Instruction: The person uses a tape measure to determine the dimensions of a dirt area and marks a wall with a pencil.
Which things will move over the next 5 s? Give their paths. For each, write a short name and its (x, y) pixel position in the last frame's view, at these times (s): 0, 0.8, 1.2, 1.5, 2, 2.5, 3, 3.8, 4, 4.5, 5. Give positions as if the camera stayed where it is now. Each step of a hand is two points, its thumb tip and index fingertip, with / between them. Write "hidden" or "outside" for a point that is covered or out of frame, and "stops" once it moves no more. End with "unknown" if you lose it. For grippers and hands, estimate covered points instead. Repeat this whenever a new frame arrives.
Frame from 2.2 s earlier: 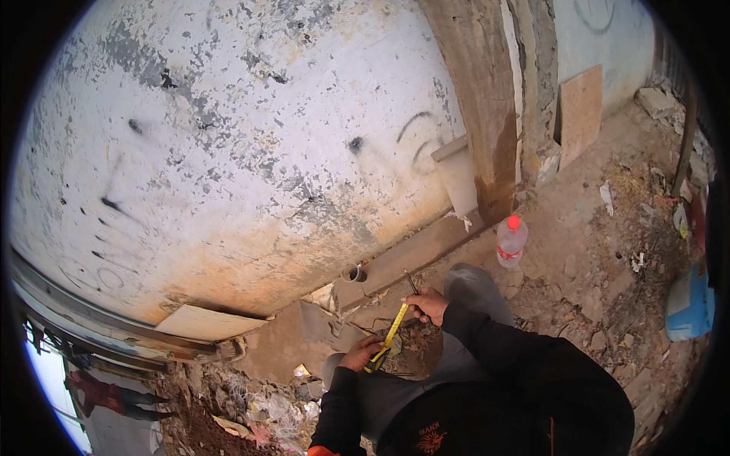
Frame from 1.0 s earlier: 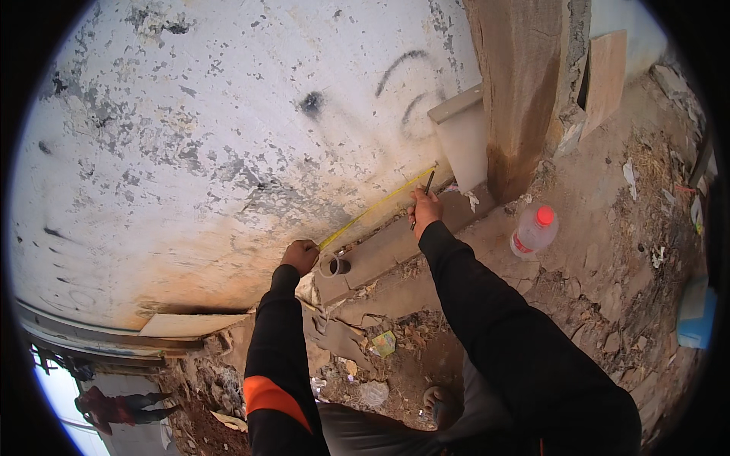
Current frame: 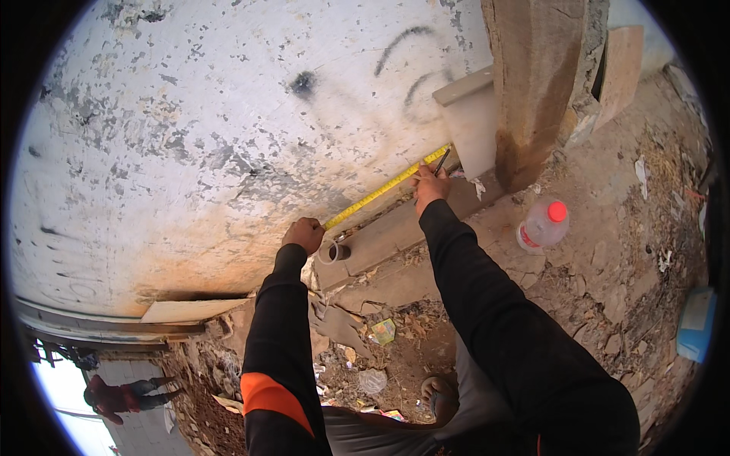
yellow tape measure: (374, 195) (373, 183) (371, 183) (375, 182) (398, 168) (401, 166) (401, 167) (400, 168) (402, 164) (406, 163) hidden
dark pencil: (440, 164) (435, 159) (434, 158) (436, 156) (433, 156) (433, 156) (430, 156) (429, 158) (433, 158) (452, 158) (455, 153)
left hand: (323, 229)/(320, 232) (319, 217)/(314, 220) (317, 216)/(312, 220) (326, 213)/(321, 218) (370, 187)/(365, 193) (373, 182)/(367, 189) (374, 179)/(366, 190) unknown
right hand: (422, 163)/(425, 168) (417, 162)/(418, 165) (415, 163)/(419, 164) (415, 159)/(418, 164) (415, 160)/(417, 165) (416, 159)/(416, 166) (415, 160)/(416, 167) (413, 163)/(415, 169) (424, 163)/(427, 169) (452, 170)/(458, 166) (461, 170)/(462, 159)

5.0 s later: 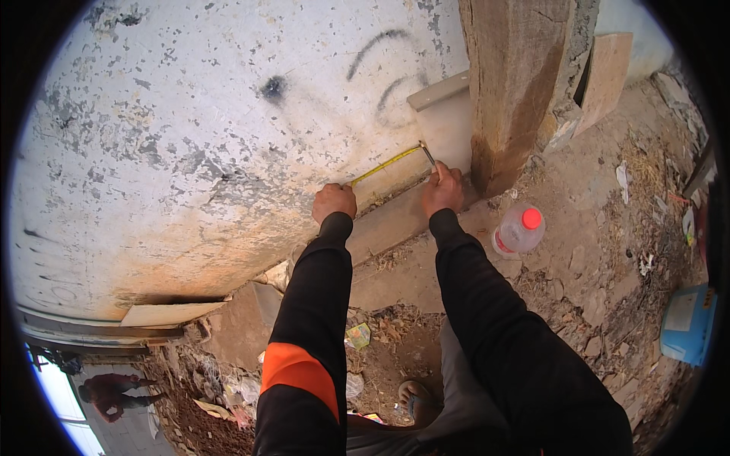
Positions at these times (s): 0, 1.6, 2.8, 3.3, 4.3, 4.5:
dark pencil: (430, 157) (357, 184) (364, 183) (365, 197) (357, 199) (368, 204)
right hand: (436, 174)/(437, 163) (364, 197)/(366, 174) (369, 195)/(370, 174) (373, 209)/(378, 210) (363, 212)/(366, 208) (373, 215)/(377, 212)

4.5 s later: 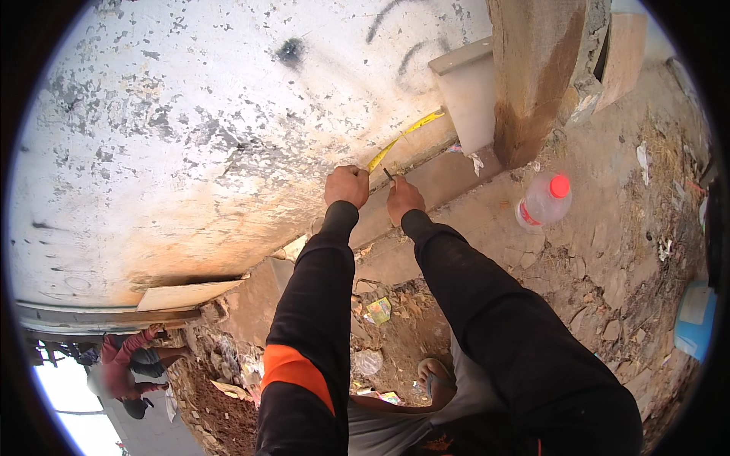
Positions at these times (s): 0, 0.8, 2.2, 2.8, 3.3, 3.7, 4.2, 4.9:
yellow tape measure: (390, 145) (408, 334) (408, 338) (406, 339) (407, 333) stops
dark pencil: (389, 176) (381, 166) (391, 176) (391, 172) (423, 161) (458, 130) (455, 129) (462, 140)
left hand: (366, 171)/(360, 177) (407, 335)/(411, 340) (406, 337)/(410, 340) (405, 339)/(408, 342) (406, 334)/(409, 337) stops
right hand: (395, 186)/(398, 184) (386, 177)/(389, 172) (394, 182)/(398, 179) (395, 183)/(398, 178) (422, 172)/(425, 167) (459, 142)/(462, 137) (457, 141)/(460, 137) (463, 147)/(466, 149)

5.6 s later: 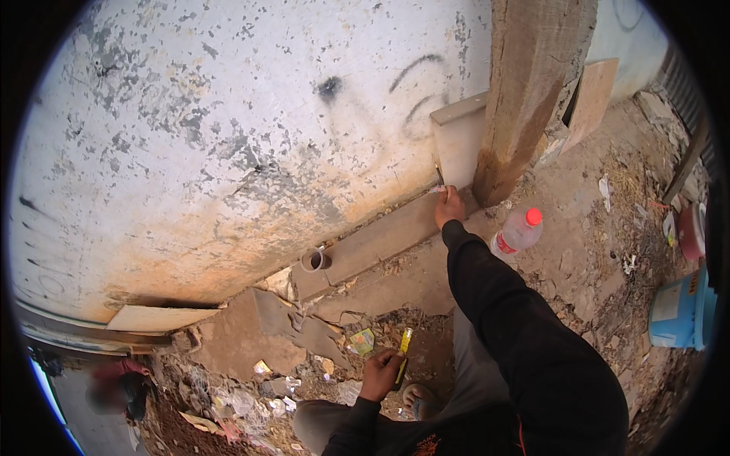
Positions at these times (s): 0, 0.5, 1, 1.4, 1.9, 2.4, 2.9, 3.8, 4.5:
yellow tape measure: (401, 356) (402, 356) (406, 352) (401, 356) (399, 358) (399, 358) (399, 360) (396, 362) outside
dark pencil: (441, 179) (442, 178) (384, 205) (376, 205) (374, 206) (379, 210) (383, 216) (379, 241) (422, 449)
left hand: (402, 354)/(403, 359) (402, 354)/(402, 360) (404, 353)/(404, 355) (401, 357)/(402, 360) (399, 359)/(401, 361) (398, 358)/(401, 361) (398, 359)/(400, 362) (399, 348)/(401, 348) (410, 440)/(432, 437)
right hand: (444, 190)/(445, 193) (445, 189)/(446, 190) (389, 215)/(394, 213) (382, 214)/(385, 212) (380, 217)/(385, 217) (387, 221)/(389, 217) (387, 223)/(390, 221) (389, 252)/(397, 252) (410, 453)/(421, 441)

